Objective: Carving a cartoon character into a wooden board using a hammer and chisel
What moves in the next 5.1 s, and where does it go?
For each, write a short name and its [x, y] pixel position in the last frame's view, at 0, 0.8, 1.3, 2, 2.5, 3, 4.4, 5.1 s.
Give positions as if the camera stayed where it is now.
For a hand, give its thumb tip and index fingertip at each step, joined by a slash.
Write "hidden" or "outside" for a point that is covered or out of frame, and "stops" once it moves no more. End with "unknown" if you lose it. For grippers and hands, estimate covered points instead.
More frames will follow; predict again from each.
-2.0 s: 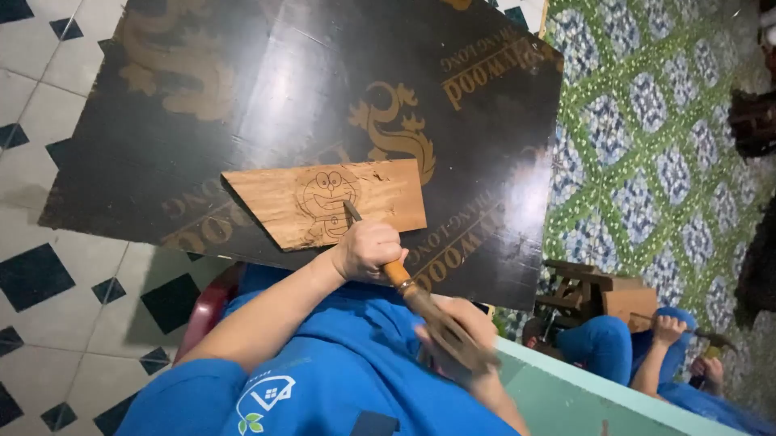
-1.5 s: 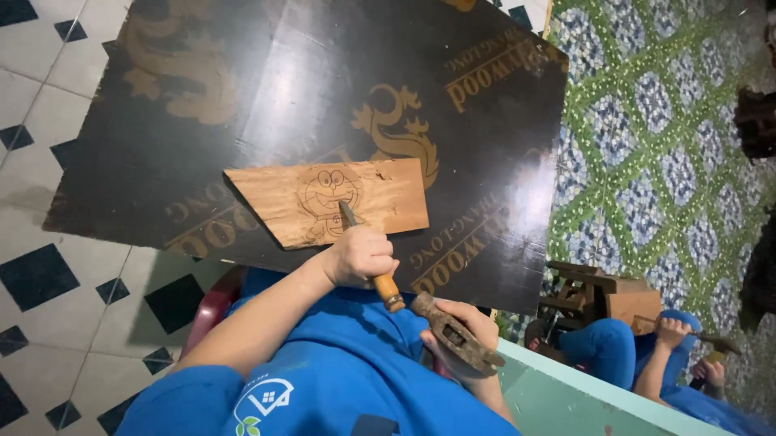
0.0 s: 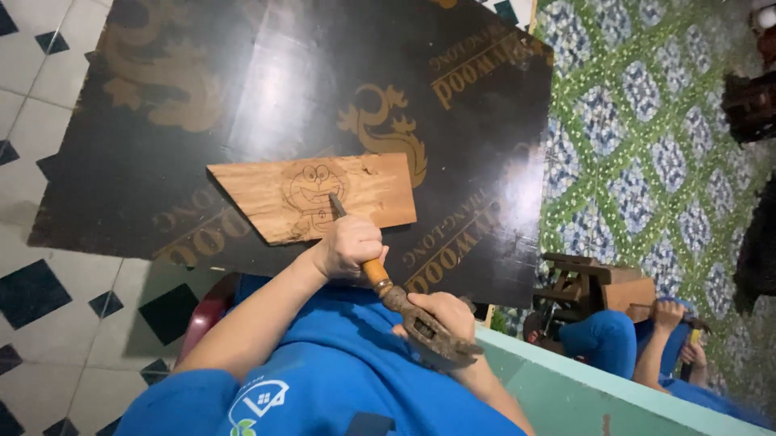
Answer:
rusty claw hammer: [429, 332] [442, 328] [442, 334] [454, 312] [444, 318] [433, 319] [435, 310] [432, 311]
left hand: [385, 249]/[365, 256] [383, 251]/[361, 260] [386, 243]/[369, 252] [389, 256]/[368, 265] [383, 247]/[361, 257] [382, 243]/[364, 254] [377, 235]/[356, 248] [376, 229]/[357, 241]
right hand: [389, 330]/[411, 300] [401, 332]/[423, 297] [396, 331]/[422, 297] [413, 313]/[437, 278] [403, 320]/[427, 286] [389, 320]/[408, 288] [396, 314]/[416, 278] [385, 312]/[406, 277]

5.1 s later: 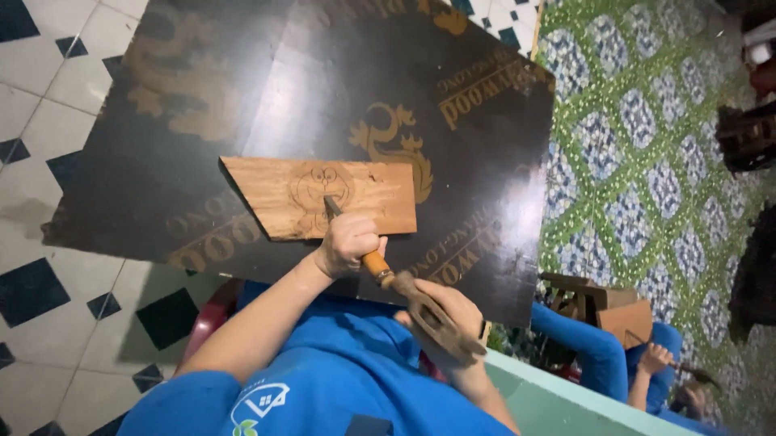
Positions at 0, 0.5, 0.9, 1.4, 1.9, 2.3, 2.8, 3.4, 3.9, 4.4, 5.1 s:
rusty claw hammer: [438, 320] [442, 316] [440, 316] [445, 325] [437, 312] [455, 306] [451, 306] [457, 307] [458, 308] [458, 319] [430, 306]
right hand: [391, 319]/[413, 285] [400, 318]/[424, 281] [398, 321]/[419, 284] [399, 329]/[423, 290] [396, 313]/[420, 277] [420, 293]/[427, 266] [408, 310]/[427, 274] [416, 314]/[437, 275] [415, 314]/[435, 275] [413, 323]/[440, 283] [387, 310]/[404, 278]

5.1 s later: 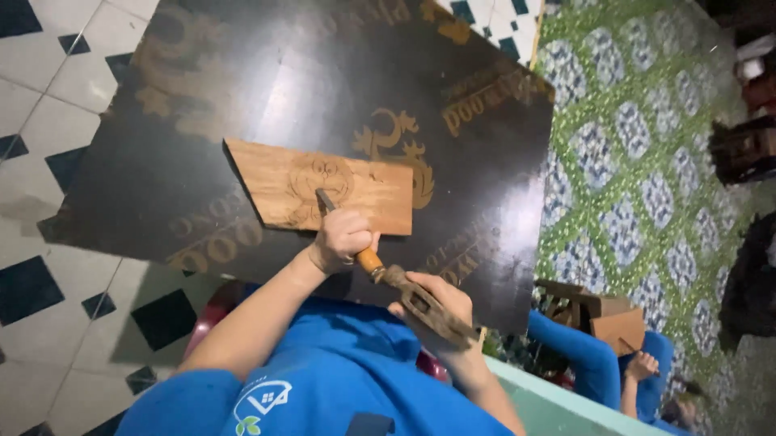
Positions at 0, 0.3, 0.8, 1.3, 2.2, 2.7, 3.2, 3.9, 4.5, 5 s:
rusty claw hammer: [430, 309] [452, 309] [442, 309] [452, 316] [446, 330] [443, 320] [444, 324] [433, 310] [439, 306] [443, 306]
right hand: [388, 311]/[406, 280] [411, 311]/[435, 275] [400, 312]/[420, 277] [407, 321]/[431, 282] [403, 335]/[422, 295] [402, 324]/[424, 288] [396, 332]/[414, 292] [389, 313]/[410, 276] [398, 310]/[417, 272] [401, 310]/[421, 273]

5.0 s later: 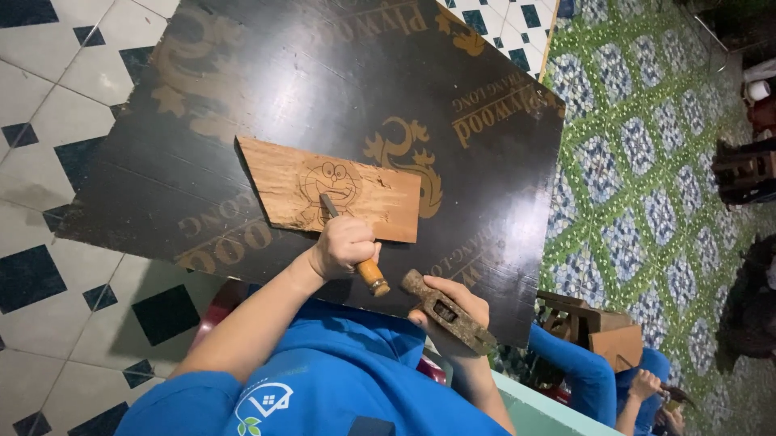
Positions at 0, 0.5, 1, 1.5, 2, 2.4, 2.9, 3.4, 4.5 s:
chisel with orange wooden handle: [353, 243] [352, 244] [353, 246] [354, 241] [354, 235] [367, 238] [375, 240] [368, 239] [252, 146]
rusty claw hammer: [449, 314] [449, 314] [450, 314] [429, 324] [424, 317] [456, 318] [459, 322] [462, 313] [415, 285]
left hand: [379, 243]/[357, 255] [378, 242]/[355, 255] [379, 245]/[357, 257] [381, 238]/[358, 250] [380, 230]/[362, 243] [394, 232]/[376, 244] [403, 239]/[393, 245] [402, 239]/[379, 246] [282, 160]/[287, 136]
right hand: [406, 315]/[428, 280] [406, 318]/[428, 279] [408, 318]/[429, 279] [387, 325]/[406, 289] [382, 316]/[402, 284] [415, 314]/[436, 280] [419, 314]/[447, 283] [422, 301]/[438, 279] [398, 266]/[394, 252]

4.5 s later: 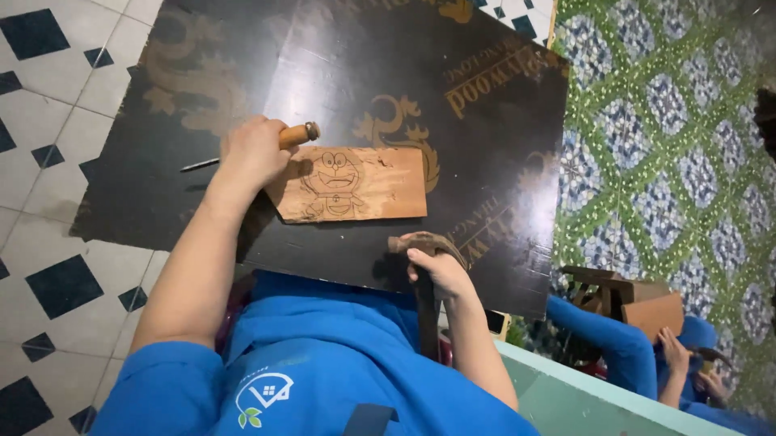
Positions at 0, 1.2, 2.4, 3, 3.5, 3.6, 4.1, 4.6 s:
wooden board with cartoon drawing: [339, 184] [362, 188] [375, 186] stops
chisel with orange wooden handle: [252, 148] [295, 249] [393, 272] [392, 274] [397, 270] [395, 266] [393, 266] [392, 274]
rusty claw hammer: [427, 269] [422, 218] [473, 361] [465, 368] [455, 361] [462, 372] [455, 367] [464, 355]
left hand: [283, 158]/[285, 134] [321, 258]/[323, 241] [413, 294]/[397, 288] [415, 289]/[394, 287] [421, 281]/[403, 284] [420, 277]/[403, 278] [416, 276]/[399, 279] [413, 289]/[395, 289]
right hand: [407, 252]/[403, 238] [413, 173]/[411, 175] [439, 366]/[451, 333] [424, 368]/[439, 336] [411, 354]/[430, 330] [417, 364]/[443, 342] [410, 362]/[436, 338] [421, 350]/[447, 324]

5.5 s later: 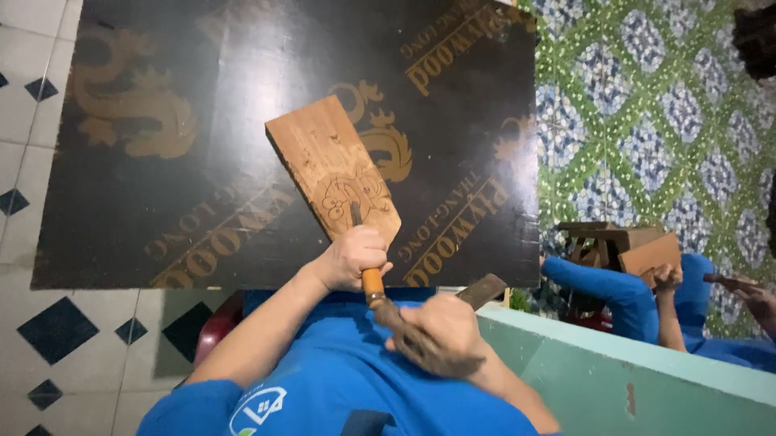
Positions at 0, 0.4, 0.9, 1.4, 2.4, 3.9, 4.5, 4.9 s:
chisel with orange wooden handle: [366, 256] [373, 272] [295, 164] [271, 160] [376, 256] [368, 254] stops
rusty claw hammer: [433, 339] [449, 335] [414, 308] [418, 305] [464, 317] [458, 321] [444, 326] [432, 329]
left hand: [389, 264]/[369, 268] [396, 287]/[375, 287] [308, 176]/[330, 151] [309, 172]/[301, 146] [411, 277]/[390, 269] [399, 270]/[376, 269] [385, 265]/[368, 266] [389, 258]/[373, 262]
right hand: [381, 340]/[392, 317] [405, 338]/[428, 305] [369, 306]/[373, 278] [372, 311]/[368, 275] [428, 317]/[441, 286] [418, 324]/[440, 294] [402, 337]/[422, 301] [383, 331]/[400, 304]

